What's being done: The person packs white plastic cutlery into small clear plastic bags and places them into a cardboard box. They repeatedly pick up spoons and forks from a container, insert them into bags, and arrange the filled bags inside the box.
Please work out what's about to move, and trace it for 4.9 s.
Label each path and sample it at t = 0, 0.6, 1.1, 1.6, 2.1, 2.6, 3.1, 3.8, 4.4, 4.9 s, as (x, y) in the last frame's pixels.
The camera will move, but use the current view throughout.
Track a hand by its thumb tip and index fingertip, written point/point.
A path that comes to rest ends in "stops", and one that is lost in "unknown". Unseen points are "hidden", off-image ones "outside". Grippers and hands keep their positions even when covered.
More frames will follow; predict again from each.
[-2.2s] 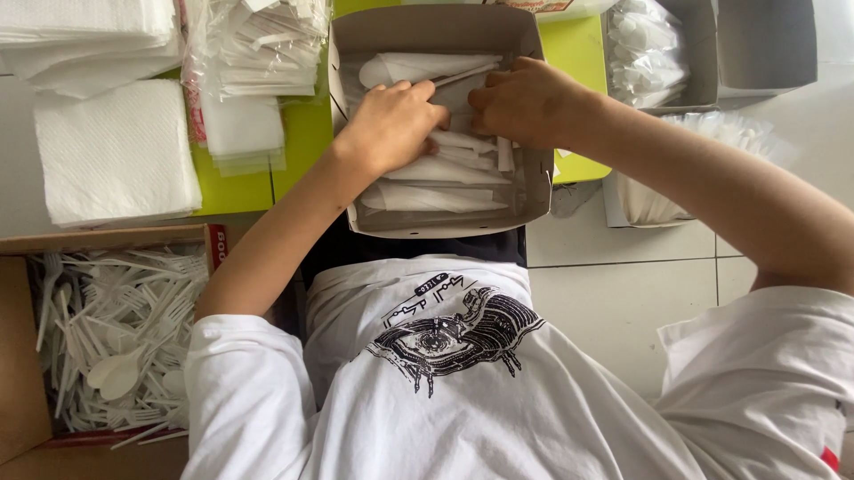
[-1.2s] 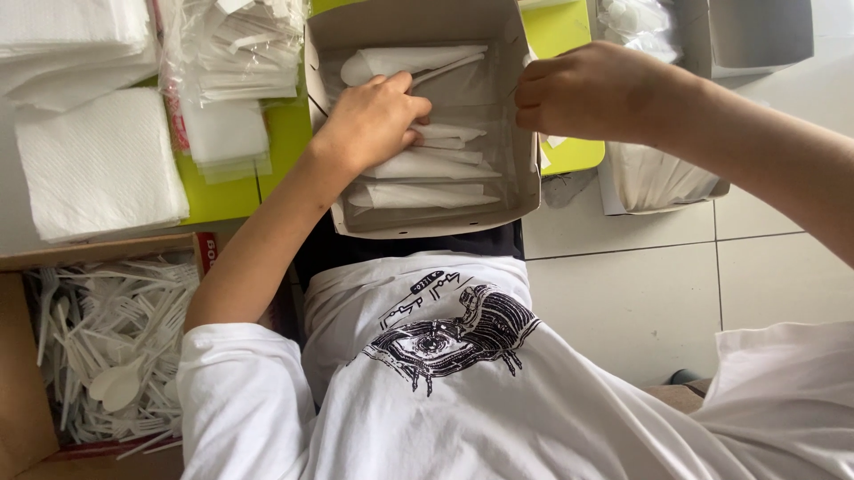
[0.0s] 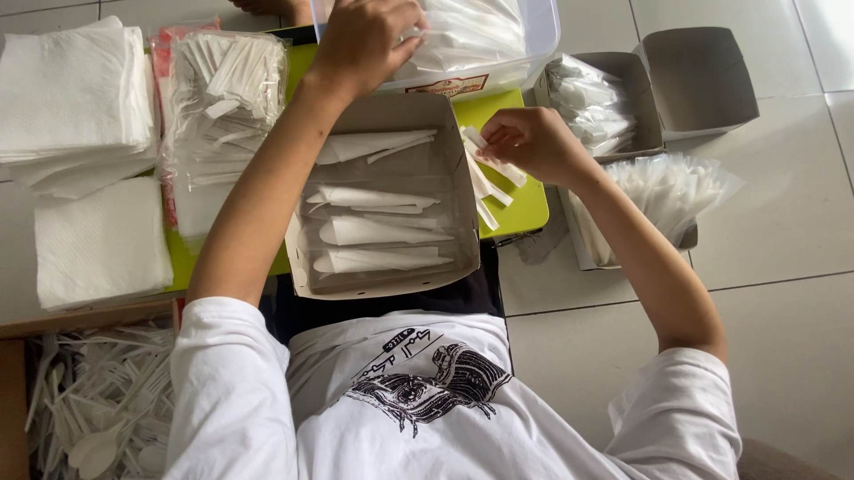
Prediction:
clear bag of wrapped cutlery: (447, 40) (432, 64) (368, 189) (397, 182) (393, 196) (389, 198) (381, 184) (360, 155) (378, 159) (377, 168)
paper-wrapped toothpick: (494, 156) (438, 86) (436, 196) (449, 176) (409, 175) hidden hidden hidden hidden hidden
left hand: (421, 40)/(424, 26) (417, 106)/(405, 48) (365, 185)/(352, 165) (391, 195)/(386, 184) (410, 200)/(397, 175) (392, 199)/(396, 174) (347, 183)/(345, 169) (210, 179)/(213, 177) (363, 209)/(370, 209) (346, 209)/(353, 213)
right hand: (481, 157)/(481, 143) (393, 83)/(413, 58) (464, 151)/(447, 152) (435, 171)/(464, 153) (414, 168)/(423, 159) (374, 223)/(371, 204) (386, 218)/(406, 133) (391, 161)/(376, 145) (418, 188)/(409, 166) (433, 206)/(429, 188)

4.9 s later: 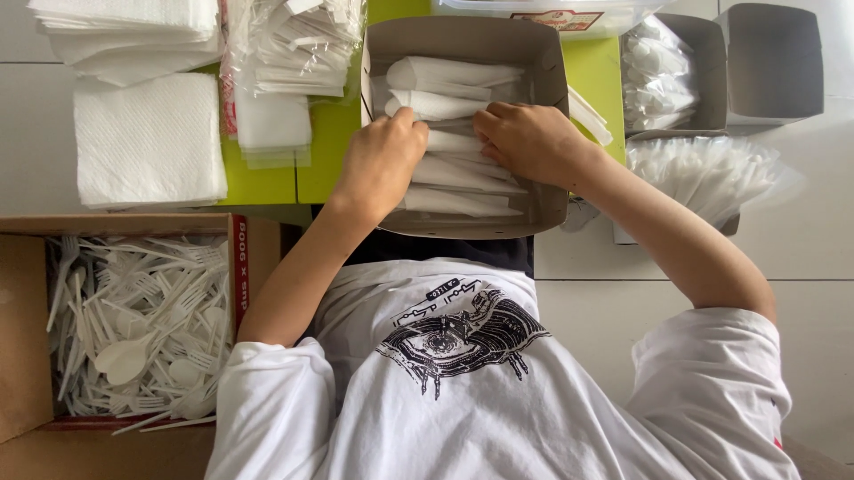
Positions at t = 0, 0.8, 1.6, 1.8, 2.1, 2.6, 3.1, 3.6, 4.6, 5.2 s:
clear bag of wrapped cutlery: (440, 104) (459, 107) stops
clear bag of wrapped cutlery: (451, 141) (449, 145) (453, 122) (426, 139) (417, 133) (418, 118) (422, 100) (402, 107) (361, 114) (423, 149)
left hand: (399, 145)/(406, 151) (394, 132)/(404, 139) (424, 123)/(412, 12) (467, 126)/(467, 75) (460, 94)/(448, 80) (463, 93)/(450, 61) (460, 96)/(440, 72) (440, 68)/(435, 44) (393, 77)/(366, 50) (435, 130)/(439, 116)
right hand: (489, 156)/(490, 135) (488, 156)/(492, 145) (474, 148)/(478, 135) (474, 143)/(467, 130) (469, 137)/(467, 124) (476, 141)/(469, 125) (478, 125)/(480, 96) (477, 142)/(462, 109) (478, 123)/(485, 103) (474, 128)/(455, 129)

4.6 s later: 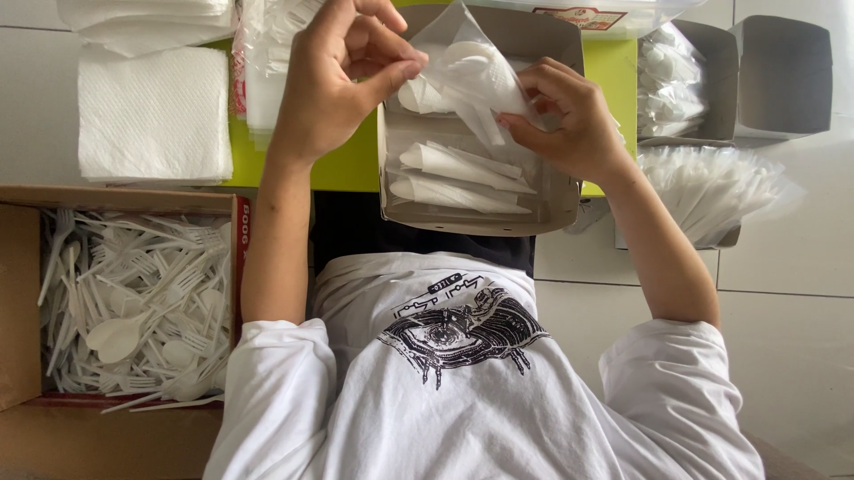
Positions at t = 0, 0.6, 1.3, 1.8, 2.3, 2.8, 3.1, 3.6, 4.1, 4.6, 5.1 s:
clear bag of wrapped cutlery: (478, 87) (462, 135) (477, 147) (490, 153) (498, 138) stops
clear bag of wrapped cutlery: hidden hidden hidden hidden hidden outside outside (498, 117) (526, 143) (544, 165) (518, 171)
paper-wrapped toothpick: hidden hidden hidden hidden hidden hidden hidden (606, 111) (610, 128) outside (604, 95)
left hand: (424, 64)/(399, 34) (457, 123)/(463, 108) (429, 129)/(441, 131) (452, 148)/(455, 128) (487, 44)/outside (497, 35)/outside outside (435, 62)/(432, 42) (520, 136)/(494, 85) (539, 167)/(525, 111) (524, 180)/(520, 117)
right hand: (501, 118)/(509, 98) (492, 124)/(474, 123) (513, 146)/(504, 140) (522, 144)/(511, 130) outside outside outside (619, 145)/(622, 124) (617, 136)/(619, 126) outside (656, 52)/(639, 11)

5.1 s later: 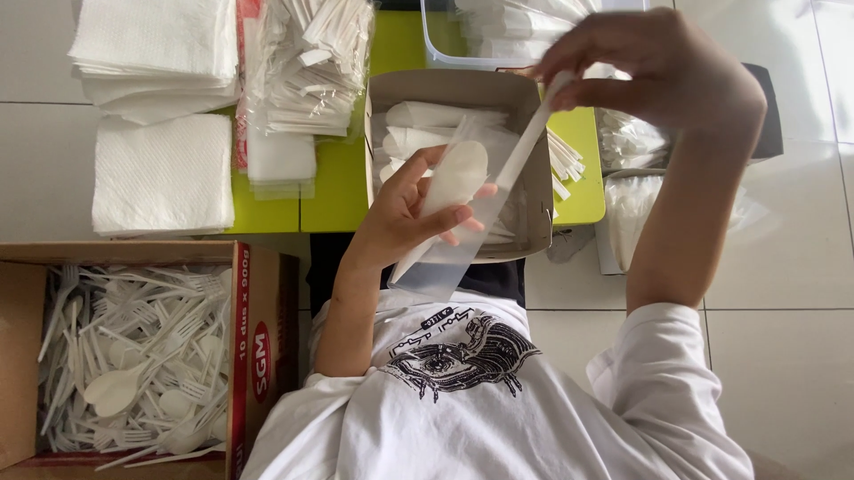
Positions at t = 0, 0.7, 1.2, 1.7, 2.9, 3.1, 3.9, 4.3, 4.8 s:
clear bag of wrapped cutlery: (451, 203) (423, 191) (392, 143) (423, 132) (451, 155) stops
clear bag of wrapped cutlery: hidden hidden hidden hidden hidden outside (471, 40) (441, 99) (430, 130)
paper-wrapped toothpick: (528, 137) (449, 220) (425, 152) hidden hidden hidden hidden hidden hidden
left hand: (468, 212)/(464, 159) (443, 203)/(434, 148) (413, 145)/(383, 100) (363, 119)/(364, 109) (433, 82)/(437, 35) (436, 141)/(442, 70) (323, 395)/(327, 307) (429, 154)/(419, 106) (428, 147)/(410, 124)
right hand: (558, 102)/(541, 73) (491, 177)/(452, 182) (448, 175)/(442, 168) (460, 122)/(463, 119) (532, 8)/outside outside unknown

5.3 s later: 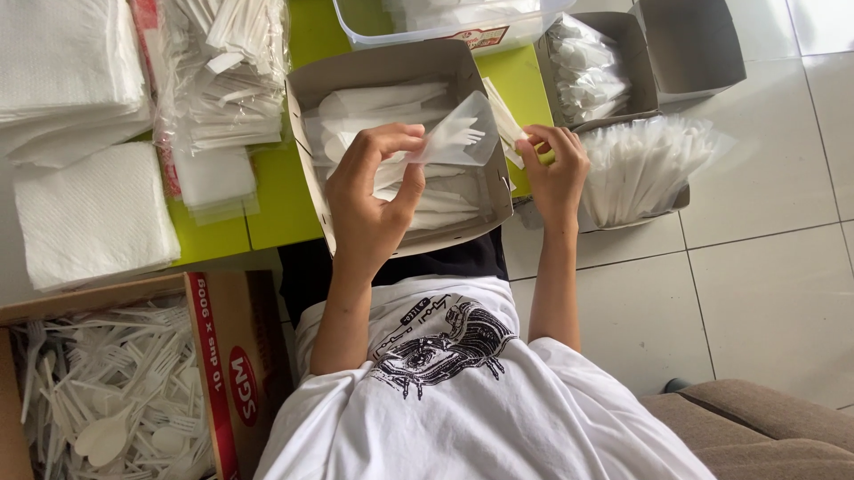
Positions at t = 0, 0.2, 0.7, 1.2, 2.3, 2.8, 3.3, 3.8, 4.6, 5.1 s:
clear bag of wrapped cutlery: (440, 140) (441, 139) (424, 155) (420, 183) (367, 196) (300, 167) (316, 84) (328, 114) (367, 121) (384, 107)
paper-wrapped toothpick: (507, 117) (511, 124) (529, 118) (510, 183) hidden hidden hidden hidden hidden hidden
left hand: (419, 157)/(422, 145) (419, 154)/(420, 145) (419, 162)/(413, 130) (429, 177)/(435, 157) (423, 169)/(417, 136) (400, 103)/(363, 43) (225, 76)/(244, 59) (242, 119)/(252, 110) (352, 126)/(343, 124) (365, 62)/(359, 32)
right hand: (522, 138)/(524, 129) (525, 149)/(528, 140) (562, 148)/(565, 143) (576, 186)/(572, 200) (448, 153)/(411, 147) (397, 147)/(412, 57) (397, 100)/(399, 76) (349, 128)/(354, 80) (432, 130)/(429, 116) outside

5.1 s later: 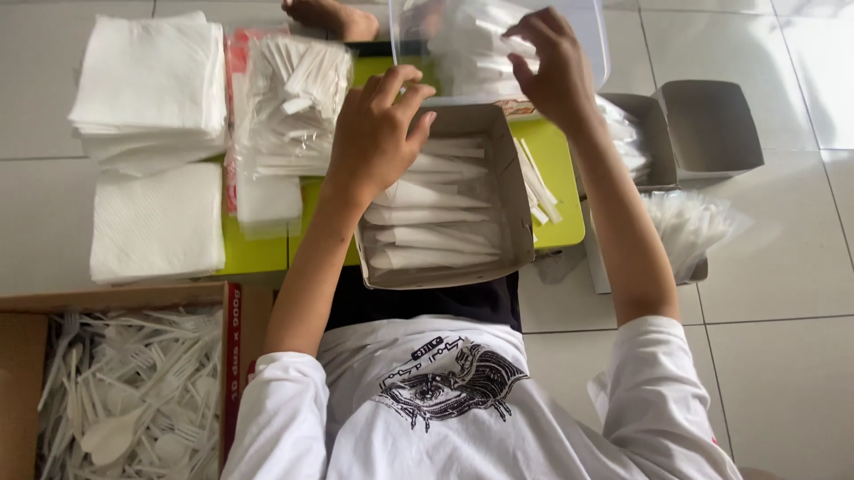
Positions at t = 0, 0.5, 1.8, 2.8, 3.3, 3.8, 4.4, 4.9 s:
clear bag of wrapped cutlery: (478, 47) (479, 42) (463, 158) (503, 194) (503, 211) (509, 222) (496, 222) (497, 210)
paper-wrapped toothpick: hidden hidden (542, 174) (550, 195) (577, 215) (532, 228) (499, 213) hidden
left hand: (428, 115)/(427, 91) (447, 122)/(441, 76) (448, 172)/(435, 173) (493, 202)/(490, 196) (490, 217)/(492, 209) (496, 228)/(498, 217) (492, 225)/(495, 208) (479, 212)/(482, 199)
right hand: (513, 58)/(505, 39) (510, 53)/(502, 26) (563, 192)/(578, 167) (570, 211)/(567, 206) (622, 228)/(627, 223) (585, 224)/(574, 222) (524, 203)/(535, 205) (507, 218)/(507, 211)

